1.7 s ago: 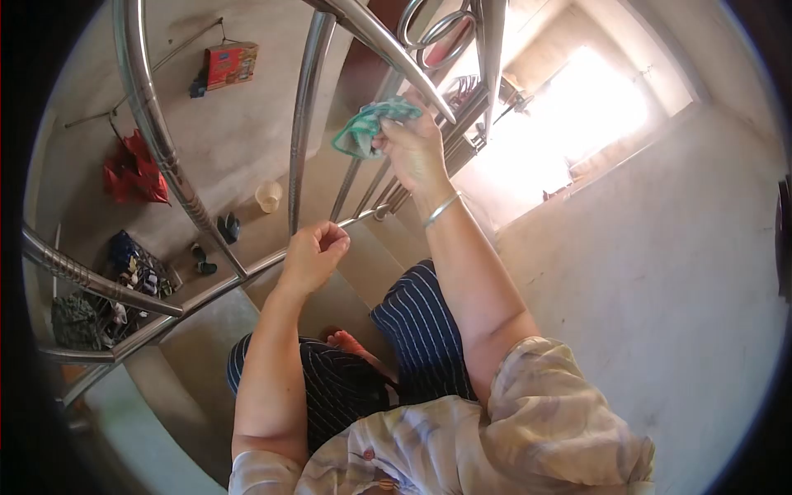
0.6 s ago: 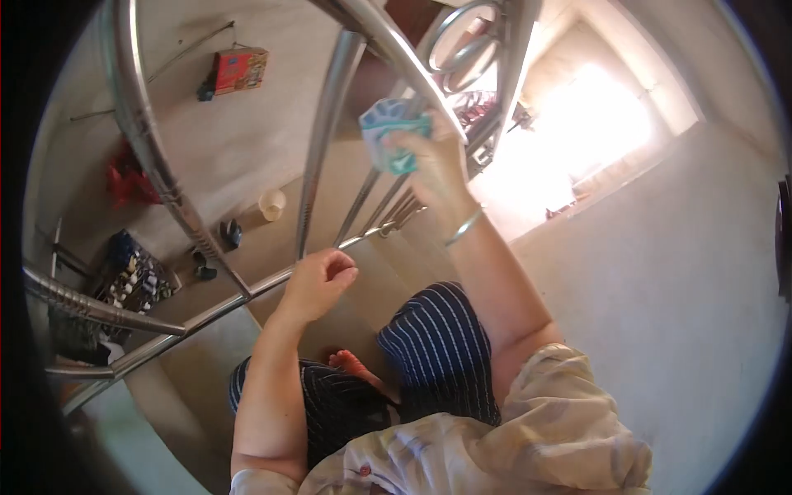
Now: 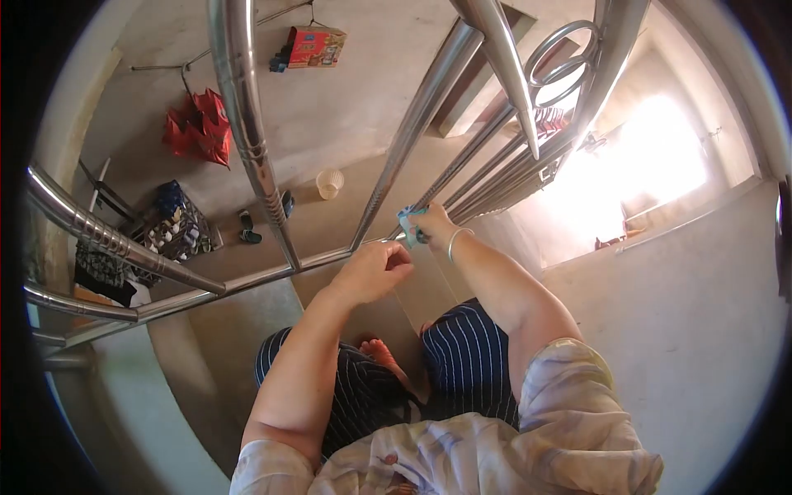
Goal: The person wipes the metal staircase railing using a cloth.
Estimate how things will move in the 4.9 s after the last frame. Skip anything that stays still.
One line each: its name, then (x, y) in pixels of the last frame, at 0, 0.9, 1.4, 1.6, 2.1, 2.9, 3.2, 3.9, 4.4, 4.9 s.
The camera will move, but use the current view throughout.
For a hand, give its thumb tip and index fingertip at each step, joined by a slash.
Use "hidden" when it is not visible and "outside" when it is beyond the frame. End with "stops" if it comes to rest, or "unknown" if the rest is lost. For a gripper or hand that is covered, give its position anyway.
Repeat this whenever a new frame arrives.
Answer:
teal patterned cloth: (411, 225) (527, 72) (515, 175) (510, 148) (454, 195) (446, 204) (447, 210) (531, 139) (538, 157) (536, 140)
left hand: (408, 272)/(403, 266) (405, 275)/(397, 271) (403, 277)/(399, 270) (409, 275)/(404, 268) (425, 275)/(418, 269) (430, 275)/(423, 265) (436, 282)/(430, 272) (411, 288)/(406, 280) (431, 287)/(423, 277) (432, 292)/(426, 281)
right hand: (408, 222)/(412, 211) (503, 97)/(559, 48) (522, 179)/(523, 167) (511, 144)/(518, 137) (451, 189)/(460, 190) (443, 202)/(452, 195) (454, 201)/(452, 197) (526, 141)/(535, 120) (533, 163)/(535, 150) (538, 156)/(541, 133)

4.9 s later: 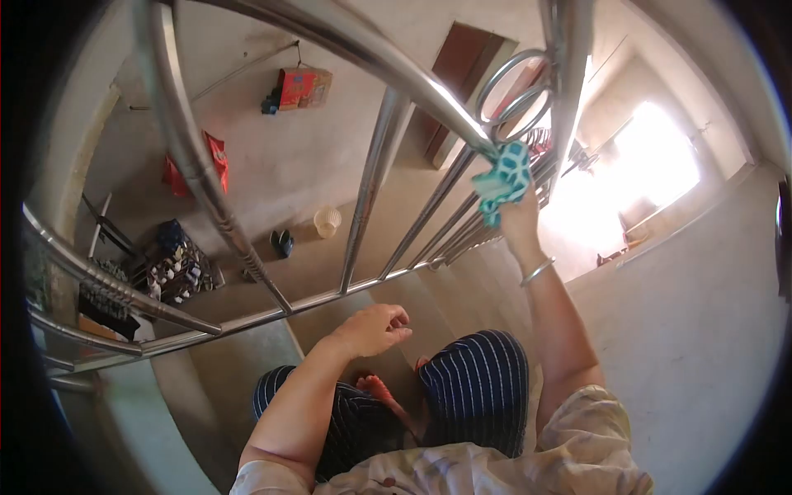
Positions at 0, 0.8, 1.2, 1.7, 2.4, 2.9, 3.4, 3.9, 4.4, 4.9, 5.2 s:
teal patterned cloth: (502, 178) hidden hidden hidden (494, 112) (436, 112) (489, 93) hidden (434, 115) (189, 38) (416, 162)
left hand: (408, 333)/(405, 322) (390, 333)/(384, 325) (392, 331)/(385, 323) (389, 334)/(382, 327) (390, 328)/(383, 321) stops

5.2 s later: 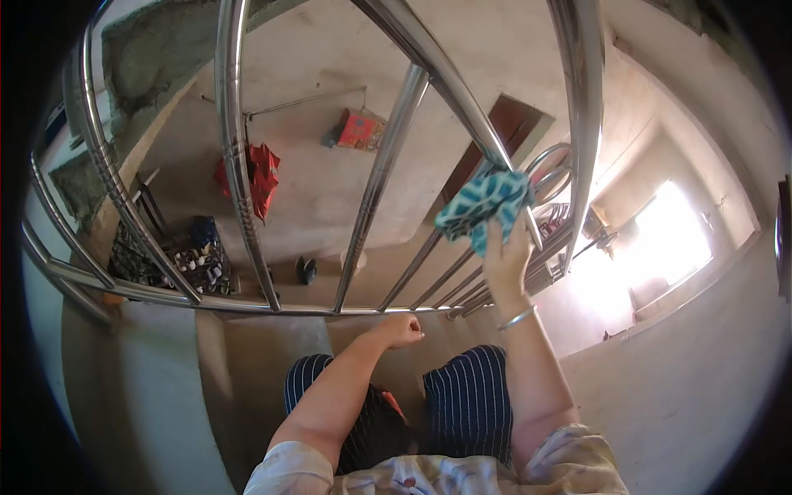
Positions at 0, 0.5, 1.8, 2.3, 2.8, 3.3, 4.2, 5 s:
teal patterned cloth: (484, 205) (448, 205) (406, 285) (348, 162) (336, 280) (350, 159) (351, 158) (303, 200)
left hand: (422, 337)/(416, 333) (423, 338)/(417, 332) (424, 359)/(422, 346) (425, 355)/(423, 346) (423, 354)/(418, 347) (424, 351)/(418, 343) (433, 362)/(428, 351) (406, 373)/(400, 366)
right hand: (496, 224)/(505, 200) (449, 203)/(454, 188) (408, 280)/(408, 270) (363, 160)/(365, 141) (341, 279)/(336, 272) (388, 142)/(370, 132) (366, 158)/(379, 127) (311, 229)/(312, 183)

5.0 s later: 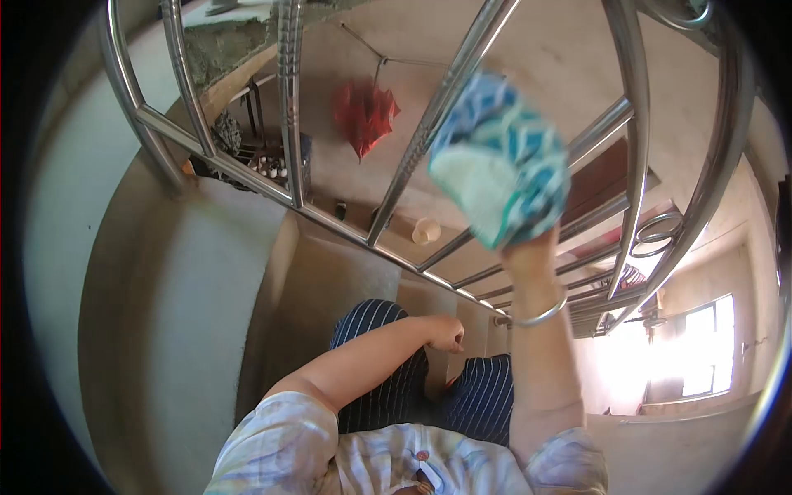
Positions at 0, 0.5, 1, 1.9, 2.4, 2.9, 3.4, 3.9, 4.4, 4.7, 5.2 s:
teal patterned cloth: (500, 161) (382, 174) (482, 68) (348, 43) hidden (255, 91) (286, 19) (281, 190) (539, 115) (640, 55) (506, 15)
right hand: (502, 190)/(508, 149) (376, 196)/(391, 167) (476, 94)/(498, 63) (330, 59)/(355, 27) unknown

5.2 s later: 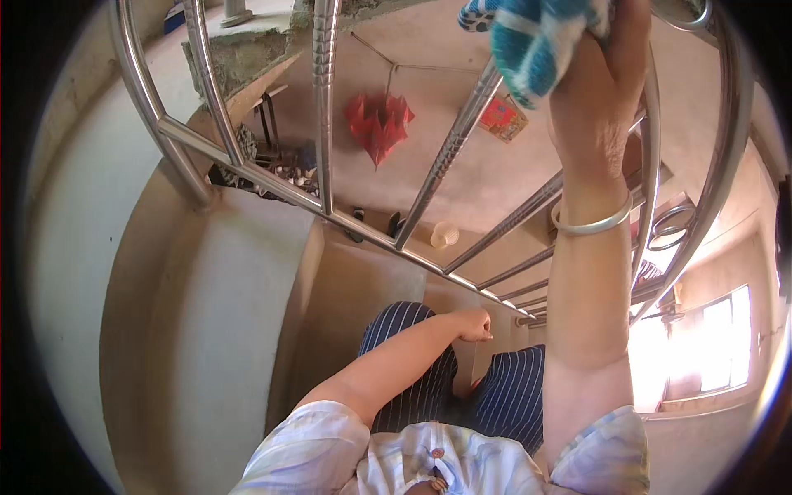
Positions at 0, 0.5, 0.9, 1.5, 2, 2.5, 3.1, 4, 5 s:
teal patterned cloth: (542, 40) (407, 227) (444, 125) (397, 246) (602, 157) (452, 265) (596, 244) (510, 266) (505, 274)
right hand: (613, 8)/outside (403, 240)/(397, 223) (445, 141)/(438, 121) (405, 255)/(399, 242) (605, 170)/(609, 152) (449, 271)/(453, 257) (598, 250)/(599, 246) (508, 269)/(513, 269) (502, 274)/(507, 273)

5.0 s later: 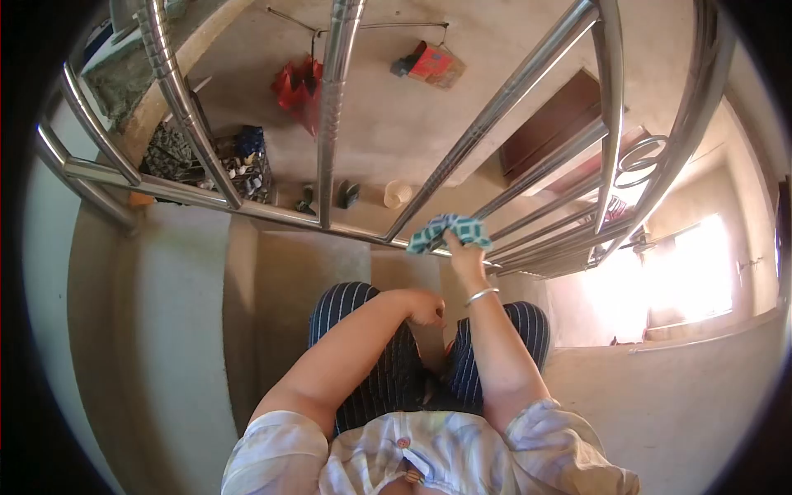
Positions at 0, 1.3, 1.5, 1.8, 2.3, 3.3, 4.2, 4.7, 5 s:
teal patterned cloth: (449, 233) (515, 221) (568, 191) (493, 231) (507, 224) (529, 168) (441, 231) (559, 93) (517, 94)
left hand: (446, 328)/(438, 322) (450, 319)/(444, 312) (452, 322)/(448, 312) (452, 317)/(448, 308) stops
right hand: (446, 233)/(452, 231) (511, 214)/(512, 220) (563, 185)/(558, 191) (485, 225)/(490, 232) (523, 217)/(518, 211) (529, 168)/(536, 164) (435, 231)/(437, 226) (531, 79)/(590, 56) (504, 86)/(558, 73)

